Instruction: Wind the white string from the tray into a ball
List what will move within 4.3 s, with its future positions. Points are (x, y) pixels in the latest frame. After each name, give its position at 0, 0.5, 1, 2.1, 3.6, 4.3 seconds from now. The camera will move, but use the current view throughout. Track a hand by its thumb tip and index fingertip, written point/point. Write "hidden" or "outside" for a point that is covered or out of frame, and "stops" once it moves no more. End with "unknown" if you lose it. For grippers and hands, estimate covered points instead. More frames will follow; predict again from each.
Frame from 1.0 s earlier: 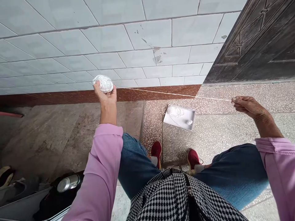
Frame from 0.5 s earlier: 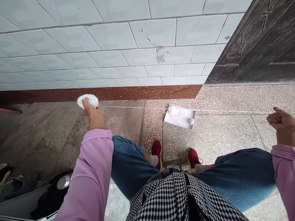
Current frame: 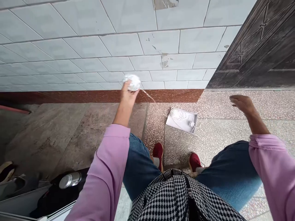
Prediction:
large white string ball: (132, 82) (183, 82) (205, 100) (198, 89) (107, 89) (117, 85)
left hand: (131, 80)/(129, 78) (185, 82)/(182, 79) (202, 100)/(204, 97) (200, 92)/(197, 87) (105, 85)/(105, 85) (114, 81)/(114, 80)
right hand: (225, 98)/(223, 98) (184, 97)/(182, 102) (212, 90)/(212, 99) (197, 101)/(199, 107) (238, 100)/(240, 106) (231, 105)/(231, 107)

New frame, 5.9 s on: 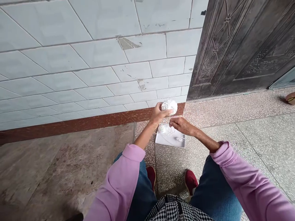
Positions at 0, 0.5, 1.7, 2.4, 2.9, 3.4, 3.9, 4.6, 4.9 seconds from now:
large white string ball: (169, 107) (176, 115) (120, 98) (73, 132) (143, 104) (147, 105) (174, 121) (165, 120) (163, 111)
small white string ball: (179, 139) (179, 139) (178, 146) (179, 137) (179, 142) stops
left hand: (173, 111)/(167, 104) (173, 111)/(178, 112) (113, 95)/(116, 93) (69, 128)/(72, 130) (141, 103)/(141, 97) (152, 104)/(146, 101) (171, 118)/(177, 118) (170, 122)/(167, 115) (156, 108)/(168, 105)
right hand: (170, 123)/(172, 127) (180, 107)/(185, 115) (181, 112)/(186, 117) (215, 112)/(224, 117) (177, 111)/(175, 109) (169, 122)/(173, 128) (178, 112)/(183, 118) (170, 118)/(174, 124) (171, 115)/(177, 121)

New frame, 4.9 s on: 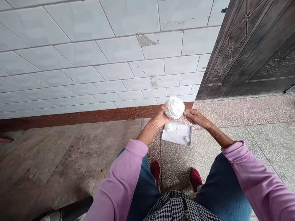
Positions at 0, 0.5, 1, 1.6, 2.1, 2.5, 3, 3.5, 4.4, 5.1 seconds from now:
large white string ball: (175, 107) (138, 94) (121, 99) (168, 102) (132, 99) (118, 109) (166, 102) (171, 106) (177, 112) (147, 94)
small white string ball: (187, 139) (186, 137) (181, 135) (181, 135) (181, 135) (181, 135) (181, 135) (181, 135) (181, 135) (182, 139)
left hand: (169, 104)/(179, 102) (126, 88)/(137, 86) (110, 96)/(119, 95) (165, 96)/(169, 95) (125, 94)/(129, 95) (110, 104)/(117, 107) (163, 99)/(167, 96) (179, 107)/(171, 101) (182, 113)/(178, 108) (143, 91)/(144, 91)
right hand: (183, 112)/(188, 118) (192, 111)/(196, 116) (215, 120)/(220, 120) (175, 107)/(178, 113) (201, 112)/(204, 116) unknown

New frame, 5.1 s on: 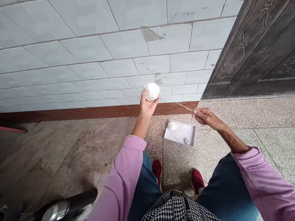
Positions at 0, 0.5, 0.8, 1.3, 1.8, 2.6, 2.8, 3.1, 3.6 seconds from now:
large white string ball: (151, 91) (139, 91) (134, 94) (125, 99) (172, 99) (177, 100) (165, 94) (134, 96) (107, 111)
small white string ball: (187, 141) (185, 138) (185, 138) (185, 138) (185, 138) (185, 138) (185, 138) (183, 141) (196, 137)
left hand: (148, 89)/(149, 88) (136, 87)/(137, 88) (131, 91)/(132, 92) (121, 94)/(121, 96) (172, 99)/(172, 93) (172, 98)/(178, 94) (160, 91)/(165, 89) (130, 89)/(130, 90) (101, 106)/(104, 107)
right hand: (192, 112)/(194, 120) (210, 116)/(212, 120) (226, 108)/(226, 113) (219, 123)/(231, 126) (175, 104)/(174, 107) (182, 109)/(187, 115) (183, 112)/(186, 118) (201, 108)/(205, 114) (238, 112)/(245, 122)

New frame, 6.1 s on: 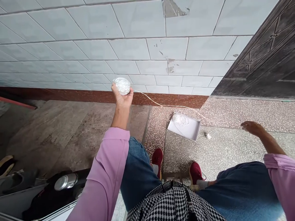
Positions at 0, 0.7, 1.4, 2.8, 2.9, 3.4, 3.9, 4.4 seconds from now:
large white string ball: (121, 86) (186, 86) (195, 112) (117, 87) (126, 84) (191, 89) (195, 108) (188, 97)
small white string ball: (208, 136) (208, 136) (208, 136) (202, 138) (205, 139) (205, 139) (205, 139) (206, 141)
left hand: (115, 79)/(118, 80) (187, 81)/(187, 83) (201, 107)/(199, 111) (106, 84)/(119, 86) (116, 79)/(127, 83) (191, 81)/(192, 87) (200, 105)/(198, 106) (195, 100)/(188, 92)
right hand: (239, 122)/(238, 124) (189, 99)/(189, 104) (210, 94)/(211, 102) (258, 125)/(258, 129) (250, 126)/(251, 127) (188, 99)/(187, 105) (206, 98)/(207, 106) (193, 108)/(195, 115)

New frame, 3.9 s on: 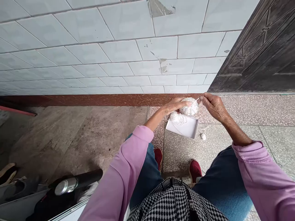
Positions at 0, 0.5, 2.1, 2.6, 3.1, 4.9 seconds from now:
large white string ball: (189, 107) (182, 96) (107, 102) (168, 91) (179, 94) (154, 88)
small white string ball: (203, 136) (201, 139) (226, 146) (223, 143) stops
left hand: (193, 104)/(192, 104) (188, 99)/(183, 90) (105, 99)/(103, 102) (169, 89)/(169, 83) (184, 96)/(178, 87) (153, 85)/(154, 83)
right hand: (198, 96)/(201, 104) (186, 107)/(189, 113) (271, 119)/(269, 122) (206, 96)/(202, 94) (186, 104)/(188, 110) unknown

